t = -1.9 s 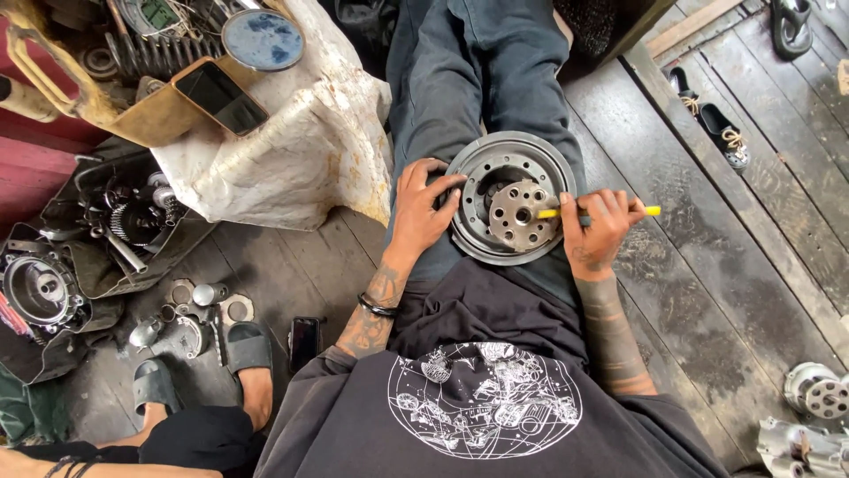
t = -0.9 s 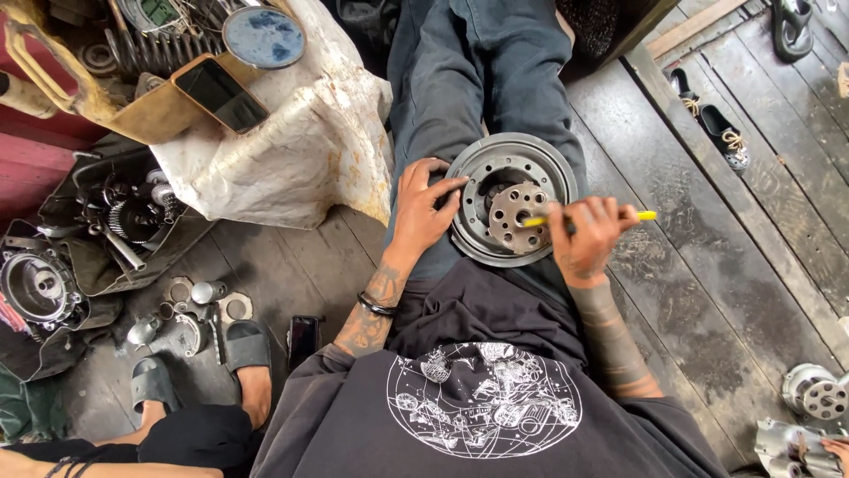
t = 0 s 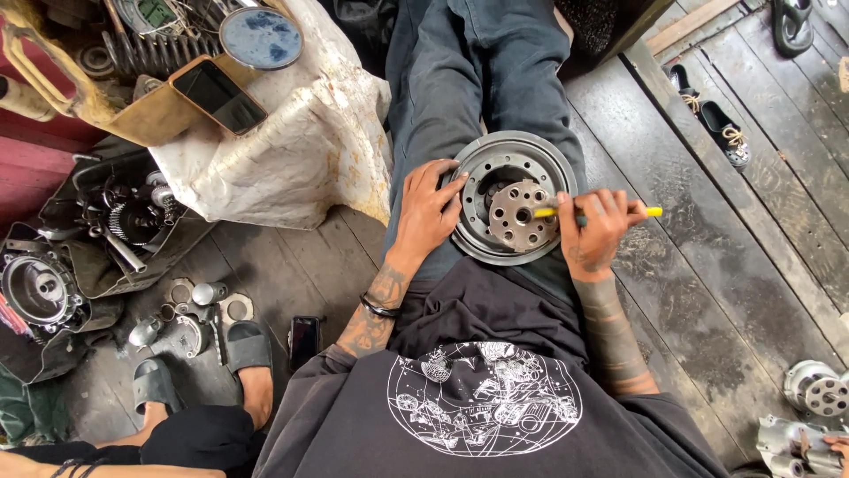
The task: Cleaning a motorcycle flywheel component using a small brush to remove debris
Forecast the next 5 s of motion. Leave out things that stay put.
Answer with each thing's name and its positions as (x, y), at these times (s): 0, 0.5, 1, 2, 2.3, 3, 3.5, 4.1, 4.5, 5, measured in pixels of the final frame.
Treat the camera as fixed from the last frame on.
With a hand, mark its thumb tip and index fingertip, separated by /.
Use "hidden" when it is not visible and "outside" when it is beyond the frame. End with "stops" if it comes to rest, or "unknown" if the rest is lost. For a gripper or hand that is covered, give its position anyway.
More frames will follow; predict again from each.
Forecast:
yellow toothbrush: (598, 212) (590, 214) (584, 216) (574, 216) (575, 216) (590, 211) (589, 214) (596, 205) (583, 214) (597, 208)
left hand: (454, 188)/(468, 176) (453, 192)/(476, 172) (465, 206)/(488, 202) (463, 216)/(487, 206) stops
right hand: (555, 191)/(569, 211) (552, 191)/(567, 214) (544, 193)/(559, 213) (540, 200)/(558, 218) (544, 202)/(558, 217) (554, 198)/(570, 213) (557, 198)/(572, 213) (566, 186)/(579, 208) (548, 194)/(563, 214) (555, 192)/(570, 212)

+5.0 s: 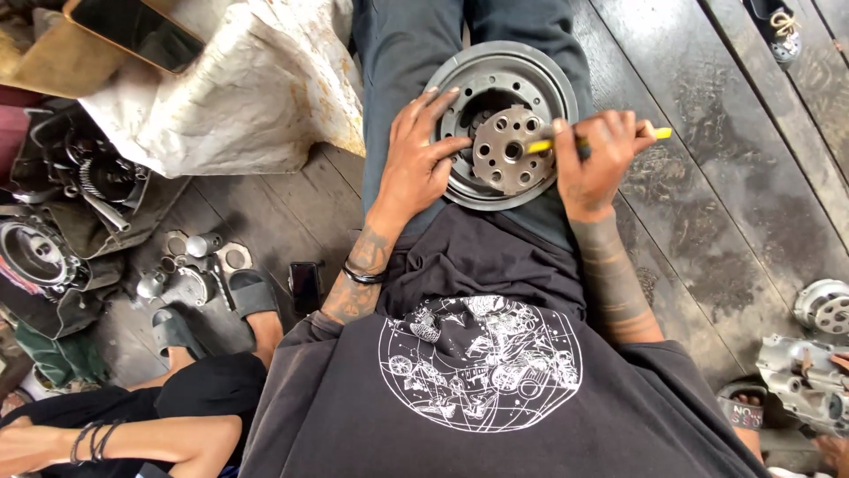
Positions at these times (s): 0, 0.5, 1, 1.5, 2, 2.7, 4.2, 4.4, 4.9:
yellow toothbrush: (600, 139) (577, 156) (594, 144) (581, 150) (576, 158) (571, 158) (590, 142) (588, 149) (595, 142)
right hand: (549, 122)/(567, 146) (525, 145)/(546, 158) (542, 133)/(561, 151) (526, 140)/(551, 160) (525, 141)/(545, 161) (521, 146)/(541, 164) (541, 126)/(558, 146) stops

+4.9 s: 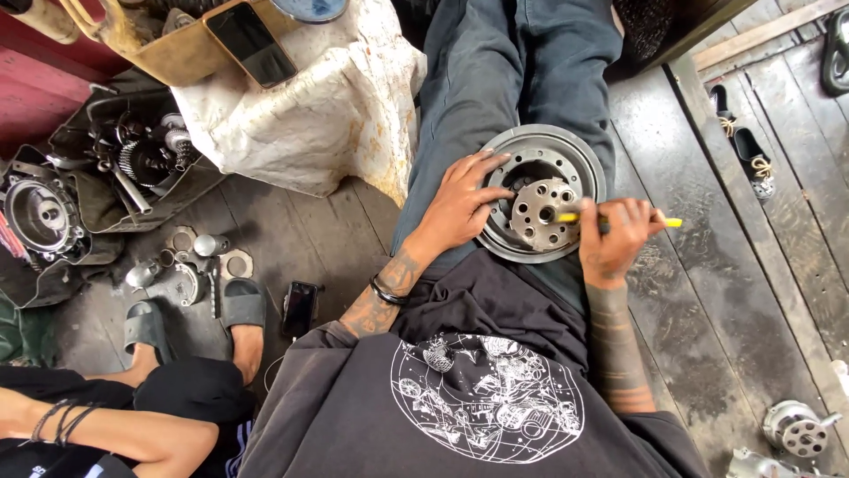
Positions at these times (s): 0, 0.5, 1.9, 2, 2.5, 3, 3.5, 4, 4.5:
left hand: (480, 203)/(513, 195) (405, 144)/(402, 110) (340, 19)/outside (341, 13)/outside (352, 21)/outside (358, 33)/outside (363, 56)/(320, 25) (475, 199)/(455, 154) (496, 228)/(475, 178)
right hand: (579, 197)/(589, 216) (566, 207)/(580, 225) (568, 209)/(581, 223) (569, 209)/(581, 224) (562, 210)/(575, 225) (566, 208)/(578, 224) (578, 204)/(587, 224) (580, 194)/(593, 218) (584, 194)/(593, 214)

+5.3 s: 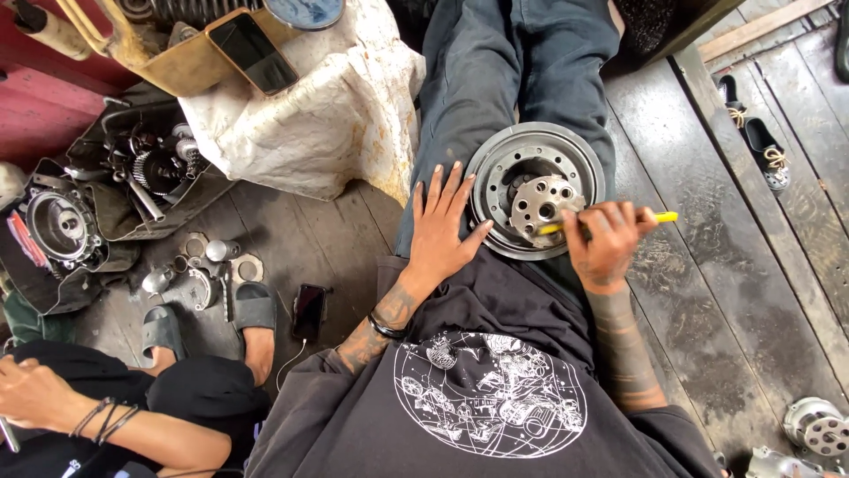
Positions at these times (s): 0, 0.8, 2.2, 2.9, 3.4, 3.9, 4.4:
left hand: (493, 221)/(474, 175) (491, 222)/(473, 175) (323, 52)/outside (305, 19)/outside (304, 17)/outside (323, 45)/(293, 4) (485, 236)/(461, 152)
right hand: (564, 201)/(580, 218) (583, 194)/(593, 212) (557, 205)/(575, 217) (553, 207)/(568, 221) (564, 206)/(577, 228) (572, 203)/(582, 227) (582, 191)/(592, 211)

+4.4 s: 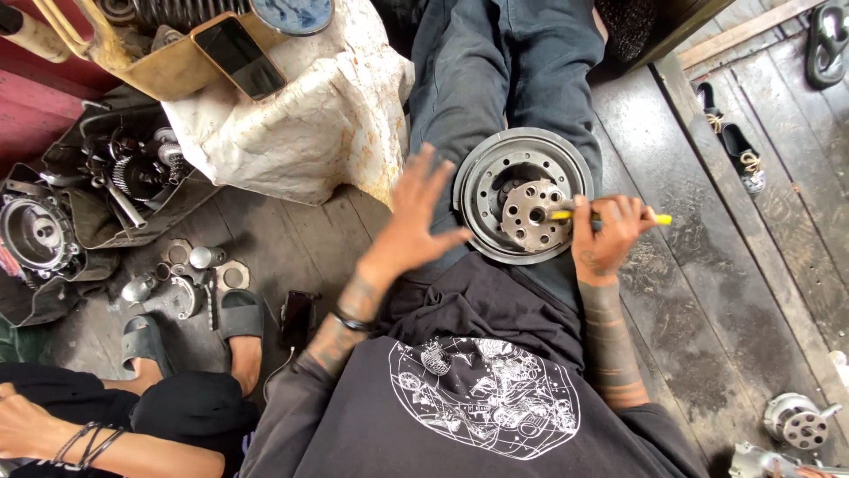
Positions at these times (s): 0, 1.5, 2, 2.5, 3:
yellow toothbrush: (610, 218) (598, 224) (602, 227) (607, 221) (591, 229)
left hand: (477, 239)/(451, 155) (503, 235)/(498, 188) (489, 218)/(479, 218) stops
right hand: (571, 193)/(581, 213) (557, 204)/(569, 221) (564, 200)/(576, 218) (565, 198)/(575, 216) (549, 210)/(566, 223)

